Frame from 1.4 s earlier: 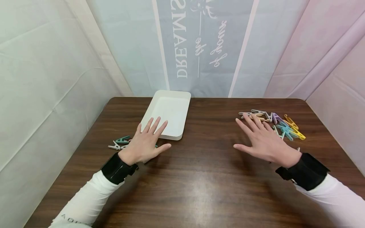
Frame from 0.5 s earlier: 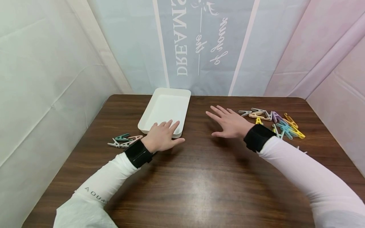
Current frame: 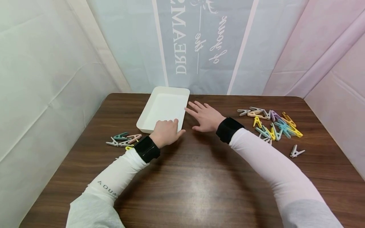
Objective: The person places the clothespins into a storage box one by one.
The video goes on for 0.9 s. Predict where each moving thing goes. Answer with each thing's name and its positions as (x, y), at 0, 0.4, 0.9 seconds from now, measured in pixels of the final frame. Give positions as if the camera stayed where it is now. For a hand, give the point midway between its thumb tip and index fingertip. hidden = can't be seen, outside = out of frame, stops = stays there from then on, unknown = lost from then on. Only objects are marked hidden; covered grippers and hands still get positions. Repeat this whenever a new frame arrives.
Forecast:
left hand: (182, 129) (182, 132) (179, 138)

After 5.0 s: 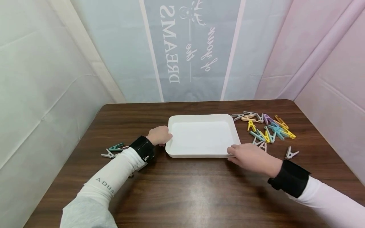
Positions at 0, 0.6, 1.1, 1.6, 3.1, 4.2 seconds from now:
light gray clothespin: (290, 154) (290, 154) (290, 154) (292, 155) (230, 139) (227, 149)
right hand: (234, 160) (288, 134) (298, 150) (300, 157) (237, 143) (234, 151)

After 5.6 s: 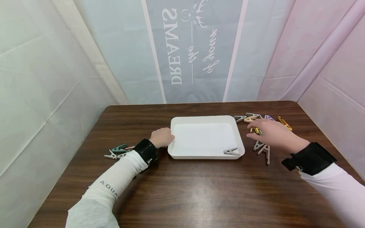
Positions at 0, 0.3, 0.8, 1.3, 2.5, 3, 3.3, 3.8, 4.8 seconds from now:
pale pink clothespin: (266, 152) (266, 152) (267, 150) (268, 147) (269, 143) (247, 133) (231, 136) (226, 140) (226, 144)
right hand: (252, 134) (261, 145) (268, 158) (275, 158) (281, 149) (256, 138) (239, 139) (232, 143) (233, 146)

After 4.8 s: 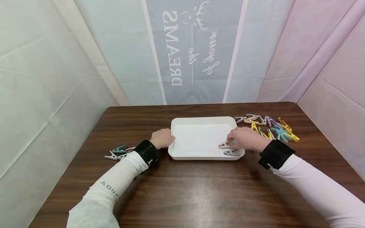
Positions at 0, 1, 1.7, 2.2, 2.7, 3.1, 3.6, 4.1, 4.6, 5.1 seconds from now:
light gray clothespin: (257, 148) (257, 148) (257, 148) (257, 147) (258, 146) (257, 146) (249, 133) (231, 131) (224, 136) (224, 140)
right hand: (234, 147) (248, 131) (263, 145) (263, 146) (264, 147) (263, 148) (256, 136) (238, 134) (230, 138) (229, 142)

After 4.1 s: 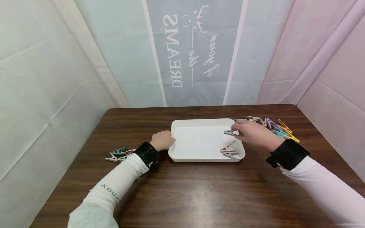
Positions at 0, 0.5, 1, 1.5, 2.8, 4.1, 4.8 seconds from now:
light gray clothespin: (231, 132) (224, 138) (224, 141) (227, 143) stops
right hand: (238, 136) (230, 140) (229, 144) (232, 144) (265, 132) (262, 140) (262, 128)

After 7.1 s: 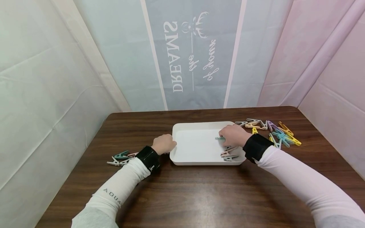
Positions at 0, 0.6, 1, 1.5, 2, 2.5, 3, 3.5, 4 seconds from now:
yellow clothespin: (254, 131) (254, 131) (254, 131) (254, 131) (254, 131) (254, 131) (254, 132) (254, 130) (254, 122)
right hand: (226, 143) (227, 141) (238, 121) (259, 129) (261, 136) (260, 139) (259, 139) (264, 137) (267, 127)

